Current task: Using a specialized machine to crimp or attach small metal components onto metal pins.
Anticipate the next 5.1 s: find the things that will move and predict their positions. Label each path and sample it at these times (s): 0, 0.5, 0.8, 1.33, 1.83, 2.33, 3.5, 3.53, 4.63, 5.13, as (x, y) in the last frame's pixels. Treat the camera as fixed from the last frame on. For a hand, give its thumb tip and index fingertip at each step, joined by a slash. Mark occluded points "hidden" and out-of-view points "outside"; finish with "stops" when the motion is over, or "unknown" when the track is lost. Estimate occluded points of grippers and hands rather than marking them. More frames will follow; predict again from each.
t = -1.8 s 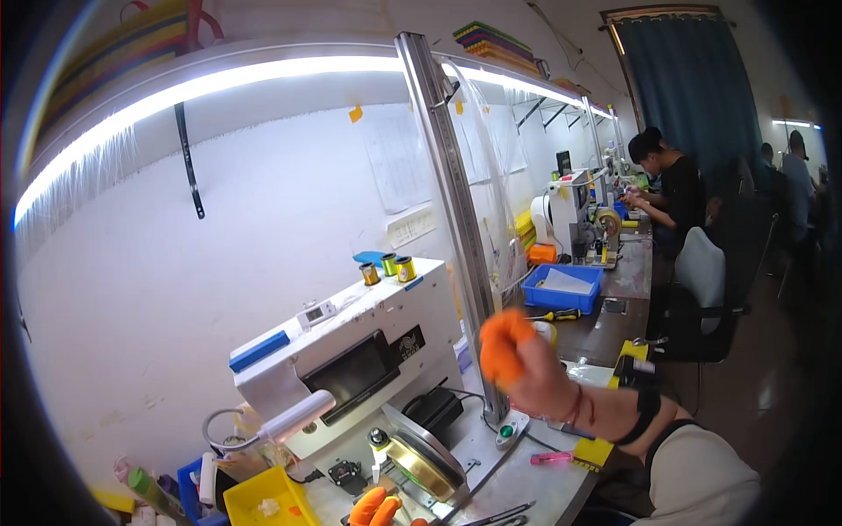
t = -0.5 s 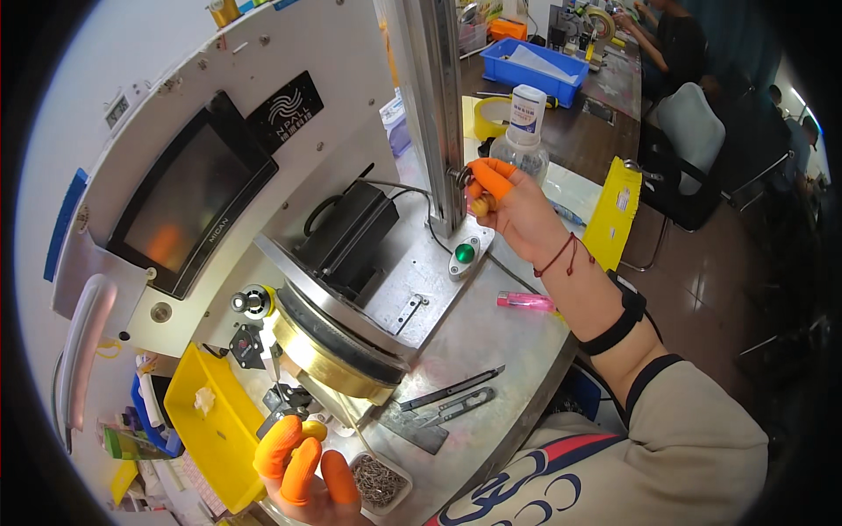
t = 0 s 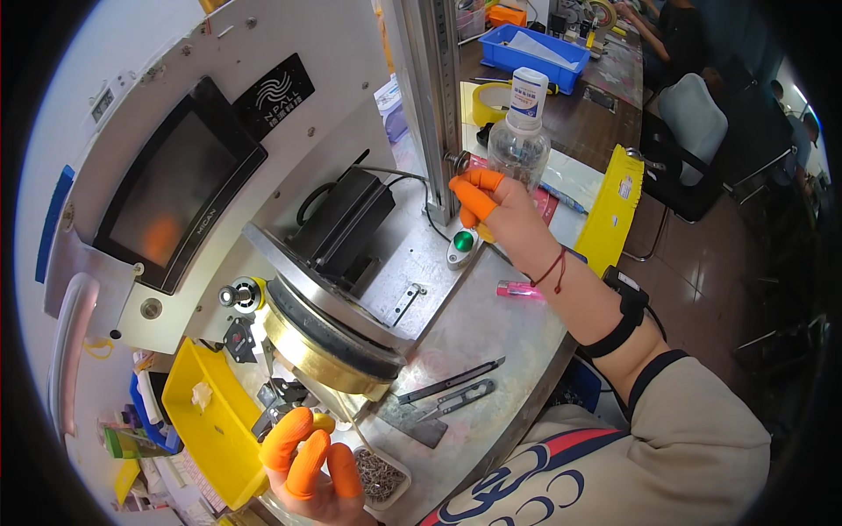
left hand: (337, 446)/(316, 435) (341, 427)/(300, 387) (321, 359)/(310, 322) (354, 408)/(334, 371) (305, 510)/(279, 496) (376, 484)/(351, 474) outside outside (667, 513)/(695, 489) (383, 487)/(363, 477)
right hand: (458, 191)/(447, 194) (420, 268)/(409, 256) (352, 294)/(343, 301) (386, 253)/(367, 253) (430, 484)/(403, 484) (397, 460)/(389, 459) (410, 469)/(370, 460) (410, 469)/(372, 460) (390, 466)/(368, 460) (396, 471)/(379, 470)

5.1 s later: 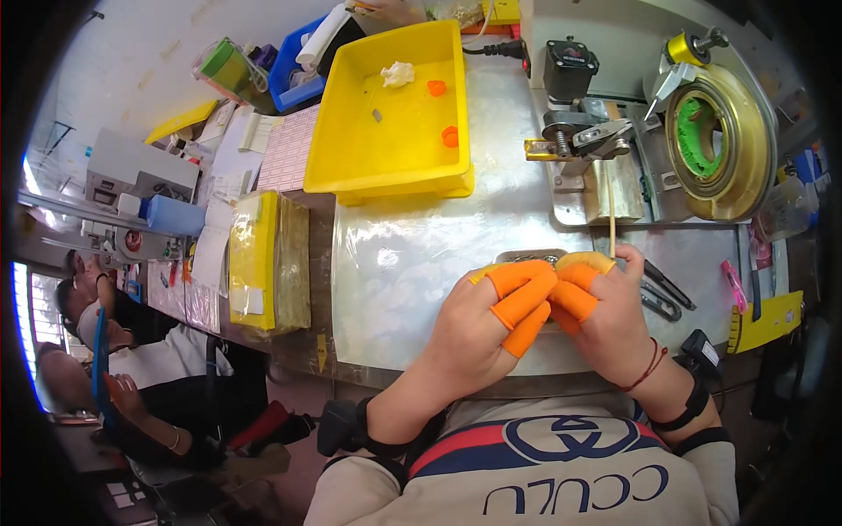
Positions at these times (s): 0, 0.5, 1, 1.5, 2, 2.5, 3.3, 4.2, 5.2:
small metal pin: hidden hidden hidden hidden hidden (576, 289) (603, 105) (579, 45) (617, 115)
left hand: (538, 310)/(552, 280) (545, 301)/(549, 279) (555, 295)/(558, 271) (551, 297)/(552, 258) (535, 315)/(550, 289) (562, 309)/(570, 286) (590, 119)/(600, 88) (569, 66)/(573, 38) (584, 128)/(598, 95)
right hand: (556, 307)/(549, 290) (571, 297)/(569, 287) (570, 297)/(566, 279) (589, 293)/(581, 269) (561, 309)/(558, 262) (586, 294)/(597, 292) (618, 144)/(599, 118) (586, 280)/(604, 206) (619, 144)/(614, 140)

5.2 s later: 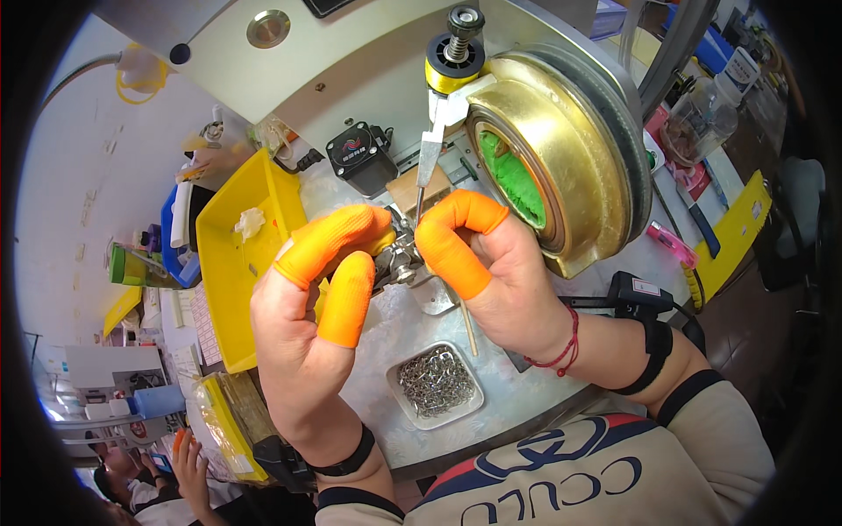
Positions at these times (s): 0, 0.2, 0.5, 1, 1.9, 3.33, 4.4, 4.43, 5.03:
left hand: (366, 267)/(363, 218) (368, 265)/(366, 223) (372, 264)/(371, 228) (377, 264)/(375, 231) (376, 258)/(382, 235) (372, 259)/(374, 234) (370, 260)/(384, 232) (370, 261)/(384, 232) (339, 264)/(334, 205)
right hand: (422, 244)/(419, 237) (421, 245)/(418, 237) (417, 245)/(419, 239) (413, 249)/(411, 242) (422, 234)/(408, 228) (405, 244)/(403, 237) (413, 234)/(404, 230) stops

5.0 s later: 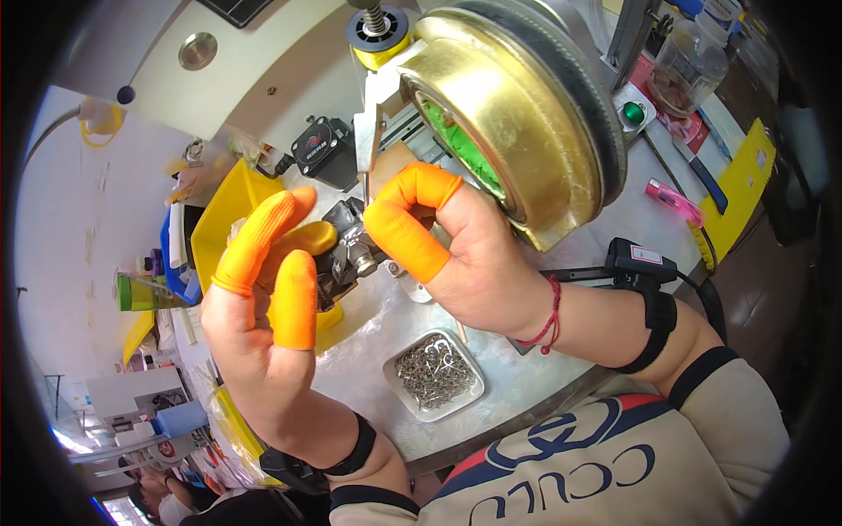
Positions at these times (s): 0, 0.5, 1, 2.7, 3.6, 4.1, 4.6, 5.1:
left hand: (300, 265)/(286, 206) (188, 282)/(178, 257) (296, 260)/(282, 224) (337, 249)/(337, 230) (320, 287)/(265, 233) (384, 283)/(366, 285) (472, 298)/(456, 270) (396, 321)/(384, 296)
right hand: (374, 226)/(375, 225) (372, 231)/(376, 234) (374, 229)/(380, 225) (375, 213)/(371, 217) (394, 298)/(382, 208) (612, 346)/(603, 338) (604, 330)/(596, 328) (607, 331)/(600, 326)

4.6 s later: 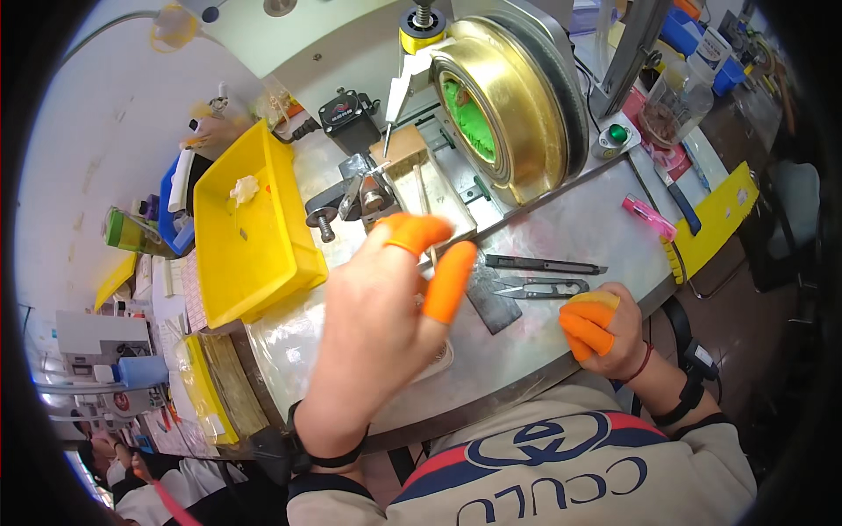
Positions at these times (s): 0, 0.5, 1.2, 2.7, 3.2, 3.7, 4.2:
left hand: (455, 258)/(445, 230) (382, 272)/(376, 245) (346, 264)/(340, 245) (462, 437)/(477, 407) (336, 157)/(354, 110) (339, 119)/(334, 98) (516, 393)/(530, 380)
right hand: (572, 327)/(565, 321) (575, 328)/(569, 319) (497, 355)/(484, 291) (410, 206)/(375, 203) (365, 156)/(355, 145) (402, 185)/(389, 157) (452, 315)/(419, 281)

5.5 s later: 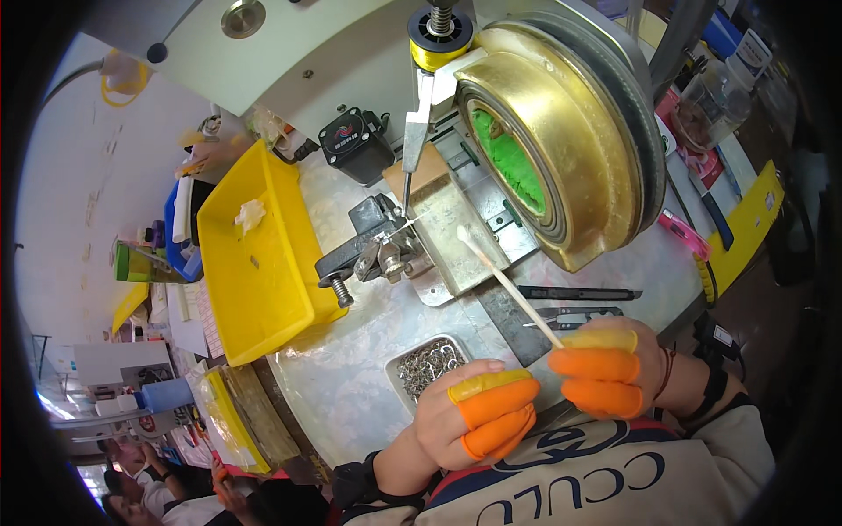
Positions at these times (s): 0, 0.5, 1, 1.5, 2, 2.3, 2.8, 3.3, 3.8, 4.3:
grey metal thread snips: (575, 317) (566, 317) (560, 317) (560, 323) (567, 333) (569, 331) (576, 325) (562, 354) (536, 361) (534, 363)
long wooden cotton swab: (510, 289) (469, 288) stops
right hand: (577, 393)/(560, 381) (548, 355)/(528, 331) (586, 335)/(572, 320) (589, 334)/(574, 318) (596, 333)/(575, 313) (597, 331)/(576, 310) (595, 326)/(576, 306) (567, 355)/(567, 342) (545, 371)/(543, 356) (543, 373)/(539, 355)

